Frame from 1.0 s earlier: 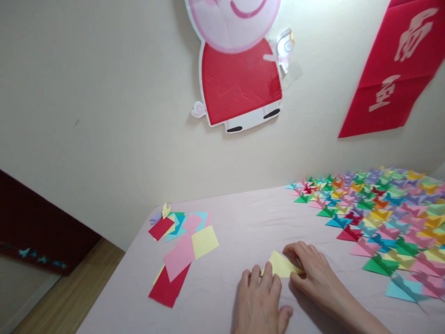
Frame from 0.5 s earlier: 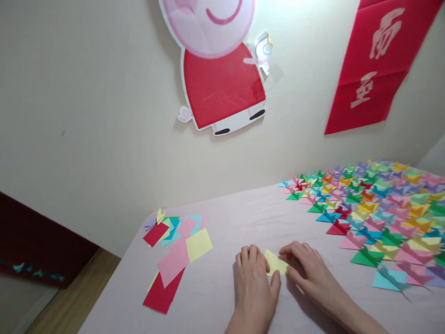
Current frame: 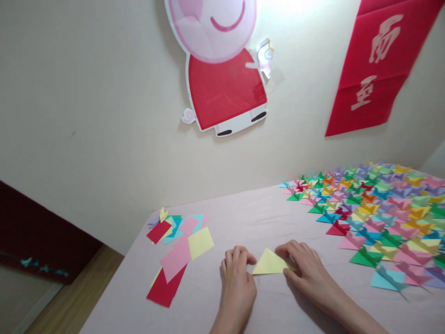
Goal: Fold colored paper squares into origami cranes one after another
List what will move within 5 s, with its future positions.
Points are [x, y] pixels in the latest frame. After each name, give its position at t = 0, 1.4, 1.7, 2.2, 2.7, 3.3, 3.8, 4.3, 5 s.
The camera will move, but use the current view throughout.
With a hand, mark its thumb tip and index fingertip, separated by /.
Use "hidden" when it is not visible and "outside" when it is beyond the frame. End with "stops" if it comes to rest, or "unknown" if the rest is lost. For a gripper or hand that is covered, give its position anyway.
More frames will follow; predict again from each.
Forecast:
pale yellow origami paper: [269, 263] [277, 268] [278, 266] [278, 267] [277, 268] [277, 267] [277, 267] [277, 267] [282, 269]
left hand: [241, 281]/[254, 265] [277, 307]/[263, 264] [287, 319]/[279, 275] [291, 318]/[279, 276] [301, 329]/[280, 275] [303, 327]/[281, 277] [299, 328]/[281, 277] [298, 329]/[280, 277] [277, 282]/[274, 274]
right hand: [292, 270]/[279, 261] [288, 265]/[290, 274] [287, 260]/[285, 263] [283, 260]/[279, 264] [282, 259]/[279, 263] [284, 259]/[279, 261] [282, 261]/[278, 262] [286, 271]/[277, 262] [300, 277]/[284, 261]

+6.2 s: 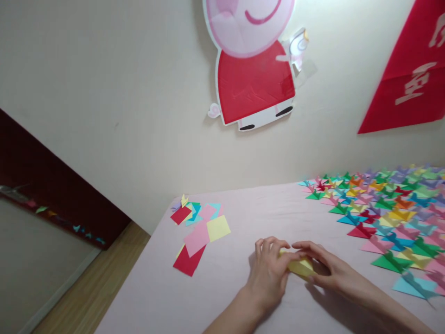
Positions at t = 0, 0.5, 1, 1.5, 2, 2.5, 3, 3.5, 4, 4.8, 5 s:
pale yellow origami paper: [300, 266] [298, 276] [283, 262] [282, 257] [282, 258] [284, 258] [283, 256] [284, 259] [288, 257] [286, 259] [286, 261]
left hand: [288, 267]/[301, 257] [283, 261]/[283, 264] [265, 282]/[271, 249] [302, 311]/[287, 268] [303, 312]/[288, 268] [303, 309]/[288, 268] [301, 304]/[289, 267] [292, 287]/[286, 273] [281, 267]/[283, 259] [273, 278]/[278, 244] [275, 274]/[279, 245]
right hand: [314, 276]/[294, 249] [319, 292]/[298, 276] [293, 260]/[297, 270] [291, 249]/[294, 256] [292, 250]/[294, 257] [292, 250]/[293, 257] [288, 259]/[285, 258] [301, 265]/[287, 255] [299, 264]/[289, 252] [296, 267]/[289, 254] [298, 267]/[292, 257]

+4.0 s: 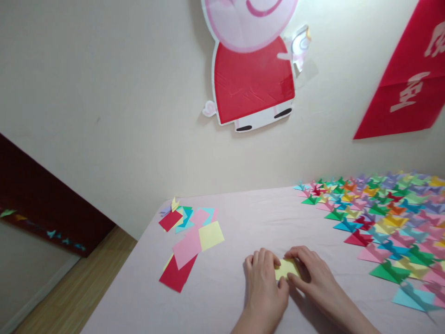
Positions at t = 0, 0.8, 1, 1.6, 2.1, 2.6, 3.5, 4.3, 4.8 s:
pale yellow origami paper: [286, 269] [283, 272] [284, 273] [283, 278] [284, 281] [269, 243] [265, 244] [262, 247] [263, 239]
left hand: [278, 281]/[281, 271] [271, 293]/[275, 255] [272, 289]/[276, 256] [273, 289]/[279, 270] [277, 297]/[284, 275] [264, 243]/[261, 242] [272, 251]/[255, 224] [266, 244]/[260, 242] unknown
right hand: [297, 277]/[286, 263] [294, 280]/[287, 265] [297, 280]/[290, 269] [292, 281]/[292, 281] [286, 293]/[288, 287] [278, 240]/[272, 247] [277, 241]/[274, 243] [270, 247]/[271, 251] [277, 242]/[277, 248]

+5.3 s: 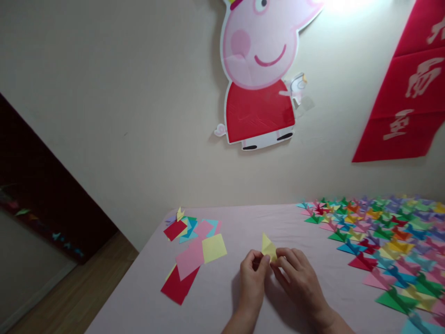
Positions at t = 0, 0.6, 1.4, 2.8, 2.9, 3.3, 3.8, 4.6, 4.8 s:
pale yellow origami paper: [268, 250] [272, 253] [272, 267] [277, 283] [278, 283] stops
left hand: [268, 256]/[266, 263] [262, 258]/[267, 263] [268, 257]/[268, 266] [266, 293]/[279, 282] [270, 301]/[283, 289] [273, 301]/[283, 293] [267, 300]/[281, 293] [271, 300]/[284, 289] [271, 300]/[284, 290]
right hand: [275, 260]/[274, 268] [276, 263]/[271, 257] [274, 260]/[276, 263] [275, 264]/[277, 269] [276, 265]/[276, 268] [288, 270]/[281, 274] [286, 281]/[286, 288] [283, 273]/[285, 281] [284, 272]/[285, 275]

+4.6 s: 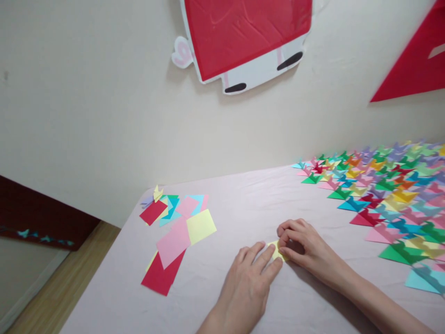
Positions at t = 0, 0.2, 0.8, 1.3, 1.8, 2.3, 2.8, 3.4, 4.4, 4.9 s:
left hand: [268, 275]/[283, 261] [269, 275]/[282, 262] [271, 275]/[283, 259] [266, 277]/[280, 265] [284, 274]/[286, 250] [269, 265]/[279, 259] [267, 259]/[274, 265] [263, 256]/[270, 259] [264, 257]/[273, 256] [260, 265]/[272, 257]
right hand: [281, 245]/[283, 252] [282, 243]/[283, 247] [288, 251]/[281, 241] [292, 248]/[280, 240] [295, 249]/[290, 250] [284, 252]/[278, 259] [285, 257]/[277, 259] [282, 251]/[280, 257] [280, 251]/[279, 253] [290, 251]/[278, 250]

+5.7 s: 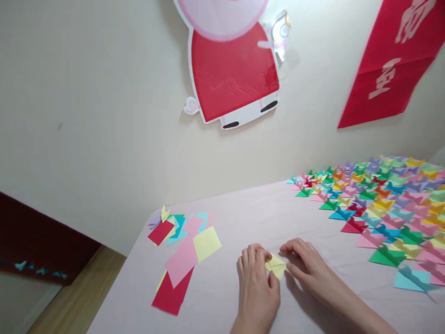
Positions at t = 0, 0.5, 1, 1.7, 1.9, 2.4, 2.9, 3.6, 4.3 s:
left hand: [263, 277]/[273, 264] [267, 269]/[268, 256] [278, 291]/[285, 271] [281, 293]/[284, 273] [284, 293]/[284, 273] [285, 294]/[283, 273] [283, 293]/[284, 271] [279, 293]/[284, 271] [279, 295]/[285, 270]
right hand: [290, 264]/[282, 258] [282, 260]/[281, 267] [293, 267]/[292, 276] [288, 261]/[289, 269] [287, 260]/[289, 268] [288, 259]/[289, 265] [292, 258]/[288, 259] [288, 258]/[290, 267] [293, 266]/[287, 259]

